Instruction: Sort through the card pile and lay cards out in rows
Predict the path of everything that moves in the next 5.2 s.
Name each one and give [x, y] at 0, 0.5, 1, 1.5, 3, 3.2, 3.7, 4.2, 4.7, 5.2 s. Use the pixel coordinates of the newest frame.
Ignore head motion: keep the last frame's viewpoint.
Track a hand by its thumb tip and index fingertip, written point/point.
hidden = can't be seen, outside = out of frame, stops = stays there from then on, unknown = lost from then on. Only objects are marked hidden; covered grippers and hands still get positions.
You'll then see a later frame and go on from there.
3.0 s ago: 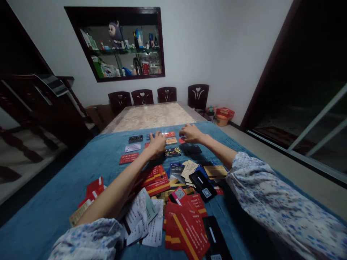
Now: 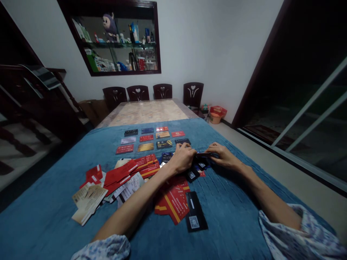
stack of gold VIP cards: [203, 155] [198, 154] [198, 153] [197, 152] [195, 153] [195, 154] [192, 154] [184, 153] [173, 145] [165, 138]
left hand: [192, 156]/[196, 158] [187, 154]/[195, 147] [185, 157]/[193, 147] [185, 157]/[191, 146] [184, 159]/[189, 150] [184, 159]/[188, 151] [180, 159]/[184, 155] [174, 158]/[176, 155] [164, 151]/[167, 148] [158, 144]/[160, 140]
right hand: [208, 155]/[202, 157] [205, 156]/[199, 151] [203, 156]/[199, 147] [202, 157]/[198, 148] [201, 158]/[195, 148] [200, 159]/[195, 148] [198, 160]/[193, 151] [190, 159]/[186, 151] [180, 151]/[177, 145] [172, 143]/[172, 140]

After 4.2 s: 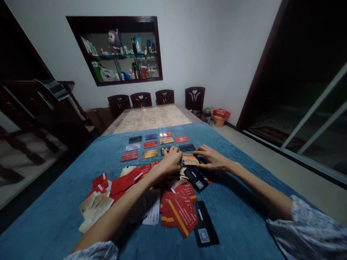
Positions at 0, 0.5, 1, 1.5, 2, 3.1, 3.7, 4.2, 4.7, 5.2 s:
stack of gold VIP cards: [190, 160] [178, 151] [169, 144] [166, 140] stops
left hand: [180, 165]/[181, 162] [169, 158]/[171, 154] [162, 150]/[165, 146] [161, 145]/[163, 142] [161, 146]/[162, 144] [162, 146]/[164, 142] [164, 146]/[167, 142] [175, 153]/[179, 148] [194, 164]/[199, 161] [198, 168]/[202, 167]
right hand: [196, 166]/[191, 157] [185, 157]/[182, 151] [176, 149]/[176, 146] [174, 143]/[173, 141] [173, 143]/[171, 140] [172, 143]/[171, 140] [180, 140]/[176, 137] [192, 149]/[191, 150] [208, 159]/[205, 158] [211, 163]/[203, 161]

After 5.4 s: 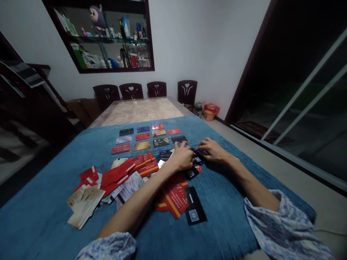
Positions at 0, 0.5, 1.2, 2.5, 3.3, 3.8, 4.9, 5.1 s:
stack of black cards: [197, 157] [198, 157] [198, 155] [202, 155] [196, 156] [195, 149] stops
left hand: [194, 160]/[193, 159] [198, 164]/[194, 159] [190, 163]/[193, 162] [196, 164]/[192, 162] [190, 159]/[189, 161] [184, 151]/[190, 150] [185, 151]/[191, 146] [184, 150]/[189, 145]
right hand: [201, 154]/[195, 153] [201, 154]/[194, 152] [203, 156]/[189, 151] [199, 162]/[193, 152] [199, 157]/[194, 156] [199, 145]/[196, 146] [198, 151]/[193, 145] [197, 156]/[192, 145]

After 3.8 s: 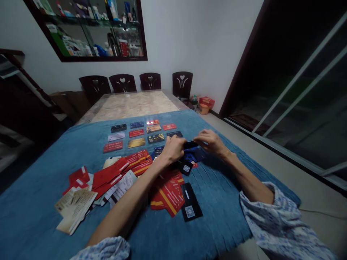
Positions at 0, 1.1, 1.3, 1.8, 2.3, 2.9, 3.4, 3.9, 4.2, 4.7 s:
stack of black cards: [190, 144] [191, 145] [190, 146] [189, 146] [187, 145] [179, 137] [175, 134] stops
left hand: [180, 147]/[186, 146] [180, 147]/[186, 141] [179, 146]/[184, 141] [179, 145]/[183, 140] [180, 151]/[180, 142] [173, 144]/[173, 139] [168, 140]/[170, 136] stops
right hand: [195, 141]/[192, 142] [193, 146]/[188, 141] [192, 152]/[187, 140] [192, 152]/[187, 140] [191, 150]/[187, 139] [185, 143]/[179, 133] [181, 139]/[177, 133] unknown

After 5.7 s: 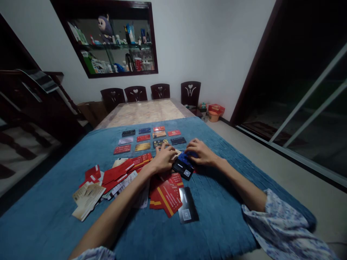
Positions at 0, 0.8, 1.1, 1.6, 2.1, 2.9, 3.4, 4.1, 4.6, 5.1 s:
black cards with QR code: [183, 169] [182, 169] [179, 166] [178, 165] [178, 159] [180, 154] [180, 152] [180, 150] [185, 150] [183, 155]
left hand: [176, 159]/[179, 157] [173, 170]/[181, 164] [171, 168]/[177, 161] [169, 165]/[174, 159] [171, 161]/[173, 159] [169, 156]/[175, 154] [170, 156]/[175, 154] [172, 154]/[175, 152] [172, 155]/[178, 154] [176, 155]/[183, 150]
right hand: [189, 157]/[184, 155] [187, 166]/[181, 164] [184, 170]/[179, 163] [184, 171]/[177, 162] [185, 159]/[183, 162] [189, 155]/[185, 154] [189, 155]/[187, 155] [187, 154]/[185, 150] [191, 149]/[187, 148] [187, 151]/[183, 151]

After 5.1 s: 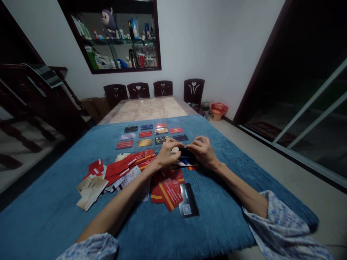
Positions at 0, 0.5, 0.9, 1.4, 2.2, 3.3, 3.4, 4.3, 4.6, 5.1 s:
black cards with QR code: [184, 152] [185, 150] [184, 150] [183, 149] [181, 139] stops
left hand: [177, 151]/[184, 147] [176, 155]/[184, 148] [174, 154]/[180, 146] [176, 154]/[178, 145] [176, 144]/[177, 137] [175, 143]/[175, 139] [175, 143]/[175, 139] [175, 144]/[177, 139] [182, 152]/[188, 148] [190, 161]/[199, 156]
right hand: [188, 148]/[184, 148] [188, 150]/[184, 147] [191, 153]/[185, 144] [189, 154]/[185, 142] [187, 143]/[183, 134] [185, 142]/[182, 136] [186, 142]/[182, 136] [187, 140]/[182, 134] [193, 142]/[189, 139] [198, 150]/[195, 148]

